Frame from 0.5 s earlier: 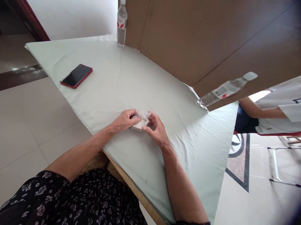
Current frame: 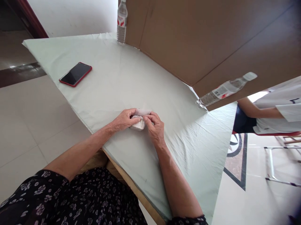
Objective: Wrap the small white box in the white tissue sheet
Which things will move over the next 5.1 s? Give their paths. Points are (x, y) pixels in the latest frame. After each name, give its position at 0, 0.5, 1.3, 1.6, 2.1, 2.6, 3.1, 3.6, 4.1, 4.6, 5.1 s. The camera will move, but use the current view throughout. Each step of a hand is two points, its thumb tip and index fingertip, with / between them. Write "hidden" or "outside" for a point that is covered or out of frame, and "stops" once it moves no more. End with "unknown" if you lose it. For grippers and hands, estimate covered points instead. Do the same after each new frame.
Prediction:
left hand: (141, 120)/(141, 119) (141, 119)/(140, 119) (140, 120)/(145, 111) (141, 121)/(144, 115) (141, 121)/(143, 117) (141, 116)/(140, 118) (141, 116)/(141, 117) (138, 111)/(139, 112) (134, 125)/(141, 107) stops
right hand: (145, 118)/(143, 119) (139, 128)/(149, 109) (147, 117)/(150, 110) (148, 114)/(149, 108) (147, 114)/(146, 112) (142, 119)/(138, 119) (140, 126)/(148, 111) (138, 126)/(144, 112) stops

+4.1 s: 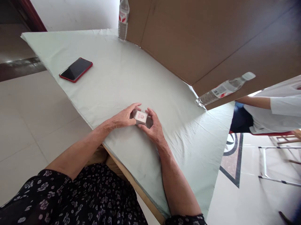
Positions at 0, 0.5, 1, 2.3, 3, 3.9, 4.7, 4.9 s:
translucent white wrapping sheet: (141, 117) (141, 117) (141, 117) (139, 115) (144, 117) (143, 112) (145, 108) (145, 105)
left hand: (135, 122)/(141, 104) (135, 122)/(141, 104) (136, 122)/(143, 104) (136, 122)/(143, 105) (142, 120)/(144, 103) (137, 108)/(141, 105) (127, 105)/(127, 106) (123, 103)/(123, 104)
right hand: (138, 124)/(146, 108) (138, 124)/(146, 109) (139, 123)/(146, 109) (144, 115)/(141, 116) (158, 99)/(156, 100) (144, 112)/(145, 114) (158, 109)/(157, 112) (161, 108)/(160, 111)

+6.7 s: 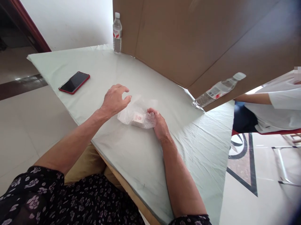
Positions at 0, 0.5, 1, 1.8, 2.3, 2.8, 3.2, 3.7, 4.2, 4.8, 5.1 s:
small white box with red logo: (138, 119) (138, 119) (138, 119) (138, 119) (143, 118) (168, 118) stops
translucent white wrapping sheet: (137, 112) (137, 112) (139, 113) (139, 117) (136, 120) stops
left hand: (129, 97)/(128, 93) (121, 96)/(122, 97) (128, 110)/(134, 103) (130, 127)/(134, 111) (132, 136)/(132, 114) (132, 135)/(132, 115) (132, 136)/(132, 115) (133, 125)/(136, 112) (128, 129)/(127, 112) stops
right hand: (156, 112)/(147, 110) (156, 110)/(148, 111) (156, 111)/(147, 111) (155, 113)/(149, 112) (142, 120)/(144, 112) (166, 114)/(172, 108) (137, 126)/(142, 114) (138, 125)/(143, 114) stops

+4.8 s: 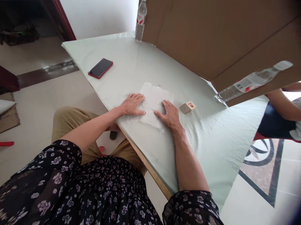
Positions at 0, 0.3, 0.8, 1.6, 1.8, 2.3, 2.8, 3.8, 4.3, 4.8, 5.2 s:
small white box with red logo: (188, 108) (188, 108) (188, 108) (176, 99) (155, 104) stops
translucent white wrapping sheet: (152, 106) (152, 106) (152, 106) (152, 106) (152, 106) (152, 106) (152, 106) (157, 99) (156, 103) stops
left hand: (144, 113)/(144, 98) (144, 113)/(144, 98) (144, 114)/(145, 98) (146, 115)/(151, 100) (145, 115)/(151, 100) (143, 116)/(151, 101) (141, 121)/(146, 114) (155, 100)/(153, 102) (153, 105)/(151, 106) (154, 106)/(151, 107) (154, 105)/(153, 106)
right hand: (154, 110)/(160, 102) (155, 110)/(160, 102) (166, 108)/(168, 101) (173, 105)/(180, 97) (155, 109)/(158, 100) (156, 112)/(157, 101) (159, 107)/(162, 99) (163, 103)/(165, 107) (161, 108)/(164, 111) (161, 112)/(164, 113) (156, 110)/(152, 111)

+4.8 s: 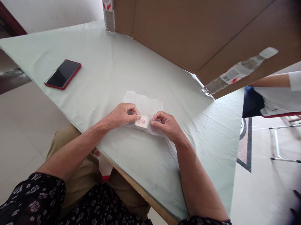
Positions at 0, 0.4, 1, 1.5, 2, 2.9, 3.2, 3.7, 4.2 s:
translucent white wrapping sheet: (143, 112) (142, 111) (139, 111) (140, 111) (141, 109) (146, 109) (147, 109) (152, 116) (149, 114)
left hand: (140, 118)/(136, 118) (140, 116)/(139, 116) (123, 113)/(118, 108) (125, 116)/(118, 117) (131, 117)/(126, 116) (132, 118)/(137, 115) (137, 122)/(140, 118) (138, 122)/(141, 123) (140, 123)/(141, 124)
right hand: (150, 121)/(153, 121) (143, 123)/(138, 124) (139, 124)/(136, 121) (138, 124)/(136, 121) (138, 123)/(136, 120) (139, 124)/(136, 121) (142, 123)/(137, 120) (159, 125)/(168, 116) (153, 118)/(164, 105)

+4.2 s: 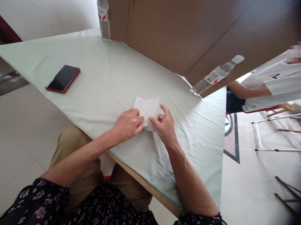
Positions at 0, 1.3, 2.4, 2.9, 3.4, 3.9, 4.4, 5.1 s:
small white box with red logo: hidden hidden hidden hidden hidden (139, 129) (142, 125) (143, 118)
translucent white wrapping sheet: (147, 113) (142, 110) (142, 111) (142, 110) (144, 117) (138, 128) (140, 123) (141, 115)
left hand: (139, 122)/(140, 123) (143, 122)/(143, 123) (143, 122)/(144, 124) (142, 122)/(144, 123) (141, 121)/(142, 120) (135, 128)/(142, 113) (139, 124)/(143, 116) (142, 116)/(141, 108)
right hand: (150, 116)/(159, 104) (155, 115)/(155, 105) (141, 101)/(143, 103) (140, 98)/(137, 100) (144, 112)/(138, 113) (140, 132)/(133, 122) (144, 124)/(134, 119) (142, 117)/(144, 104)

